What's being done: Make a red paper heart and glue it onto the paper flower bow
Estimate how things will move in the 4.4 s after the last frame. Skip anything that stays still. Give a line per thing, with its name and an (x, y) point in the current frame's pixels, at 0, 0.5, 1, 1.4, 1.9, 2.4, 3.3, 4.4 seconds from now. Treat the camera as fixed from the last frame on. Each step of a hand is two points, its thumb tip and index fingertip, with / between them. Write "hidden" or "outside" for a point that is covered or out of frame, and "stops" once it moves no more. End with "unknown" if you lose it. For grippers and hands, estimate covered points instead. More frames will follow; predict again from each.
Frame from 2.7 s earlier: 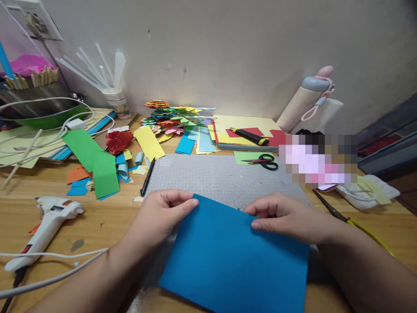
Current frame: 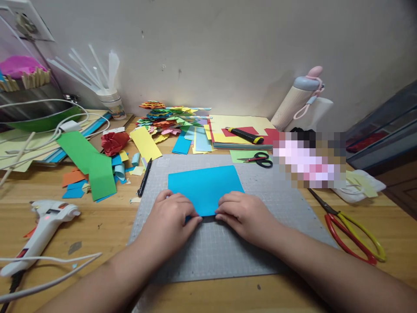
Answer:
large blue paper sheet: (205, 190) (206, 188) (203, 195) (205, 195) (202, 210) (197, 207) (219, 165) (213, 220)
left hand: (200, 218)/(196, 224) (200, 213)/(197, 219) (207, 227)/(202, 238) (206, 222)/(201, 234) (192, 196)/(176, 169) (190, 194)/(188, 189) (164, 186)/(189, 169) (190, 185)/(187, 190)
right hand: (217, 215)/(219, 218) (214, 215)/(212, 212) (220, 225)/(208, 222) (229, 212)/(236, 246) (218, 214)/(214, 230) (226, 211)/(221, 218) (257, 195)/(243, 180) (228, 199)/(217, 191)

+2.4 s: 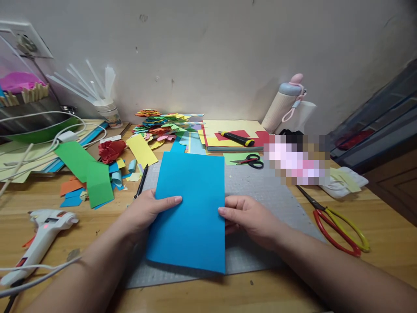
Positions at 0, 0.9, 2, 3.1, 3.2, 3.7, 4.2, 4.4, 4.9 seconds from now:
large blue paper sheet: (190, 209) (209, 169) (207, 221) (209, 241) (209, 241) (210, 241) (210, 242) (215, 230) (185, 206)
left hand: (184, 197)/(183, 192) (157, 190)/(182, 174) (183, 189)/(182, 193) (184, 192)/(184, 201) (184, 192)/(186, 200) (184, 192)/(187, 199) (184, 192)/(188, 199) (192, 202)/(185, 213) (169, 179)/(170, 185)
right hand: (217, 211)/(213, 218) (244, 195)/(230, 182) (219, 200)/(210, 193) (221, 200)/(213, 195) (221, 200)/(213, 195) (220, 199)/(213, 194) (221, 199)/(213, 194) (225, 186)/(219, 180) (213, 244)/(203, 199)

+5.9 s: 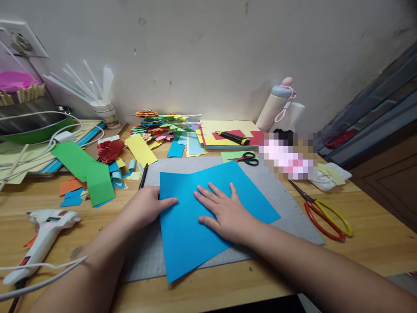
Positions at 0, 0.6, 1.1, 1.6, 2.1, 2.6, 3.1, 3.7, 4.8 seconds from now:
large blue paper sheet: (210, 211) (210, 212) (212, 215) (215, 213) (215, 214) (215, 214) (213, 212) (202, 215) (193, 213)
red pencil: (242, 159) (242, 159) (242, 159) (242, 159) (241, 160) (254, 170) (195, 252) (166, 251) (166, 253)
left hand: (179, 200)/(170, 206) (174, 189)/(160, 172) (199, 212)/(200, 193) (198, 212)/(199, 193) (199, 212)/(200, 192) (164, 199)/(167, 183) (137, 193)/(141, 190) (119, 306)/(131, 275) (123, 306)/(135, 275)
right hand: (197, 220)/(192, 194) (202, 208)/(204, 186) (206, 187)/(200, 173) (217, 275)/(203, 234) (242, 159)/(238, 158) (254, 164)/(247, 157) (193, 260)/(179, 259) (163, 267)/(159, 266) (162, 270)/(159, 267)

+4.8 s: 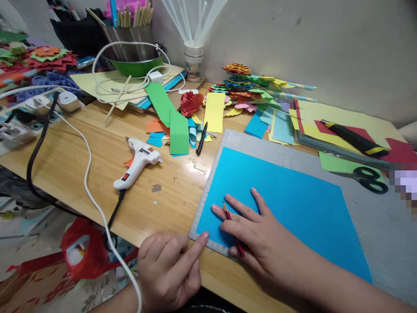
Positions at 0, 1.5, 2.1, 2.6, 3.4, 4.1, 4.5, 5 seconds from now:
red pencil: (234, 231) (234, 232) (234, 231) (234, 231) (234, 231) (234, 230) (232, 229) (244, 231)
left hand: (191, 255)/(206, 235) (190, 252)/(206, 236) (189, 254)/(205, 237) (189, 254)/(206, 237) (191, 256)/(205, 237) (191, 252)/(206, 237) (199, 242)/(208, 239) (214, 229)/(221, 225)
right hand: (230, 246)/(223, 239) (232, 245)/(224, 239) (231, 244)/(220, 236) (230, 245)/(220, 235) (229, 244)/(220, 235) (229, 245)/(222, 236) (228, 244)/(221, 236) (241, 243)/(230, 236)

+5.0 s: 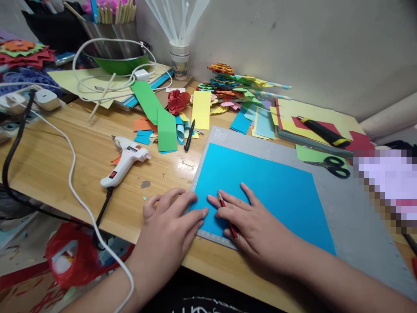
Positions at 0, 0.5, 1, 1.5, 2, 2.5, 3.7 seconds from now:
red pencil: (228, 217) (276, 228) (281, 233) (267, 228) (286, 241) (278, 253) (273, 254)
left hand: (201, 218)/(208, 214) (216, 217)/(206, 219) (217, 218)/(236, 219) (221, 218)/(235, 218) (252, 225)/(234, 211) (254, 226)/(235, 207) (255, 225)/(235, 208)
right hand: (226, 228)/(216, 223) (266, 246)/(256, 225) (276, 249)/(262, 226) (251, 223)/(246, 230) (271, 232)/(274, 240) (261, 244)/(266, 256) (256, 243)/(263, 258)

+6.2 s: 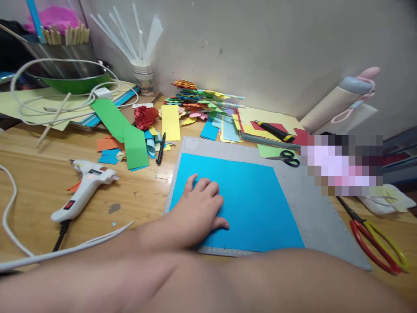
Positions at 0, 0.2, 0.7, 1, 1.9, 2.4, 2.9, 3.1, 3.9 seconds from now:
red pencil: hidden (202, 156) (190, 151) (183, 160) (183, 170) stops
left hand: (230, 225)/(216, 210) (228, 215)/(220, 207) (228, 226)/(215, 205) (198, 209)/(194, 191) (202, 214)/(199, 206) (201, 215)/(199, 208) (201, 213)/(198, 202) (200, 212)/(196, 200) (201, 212)/(198, 196)

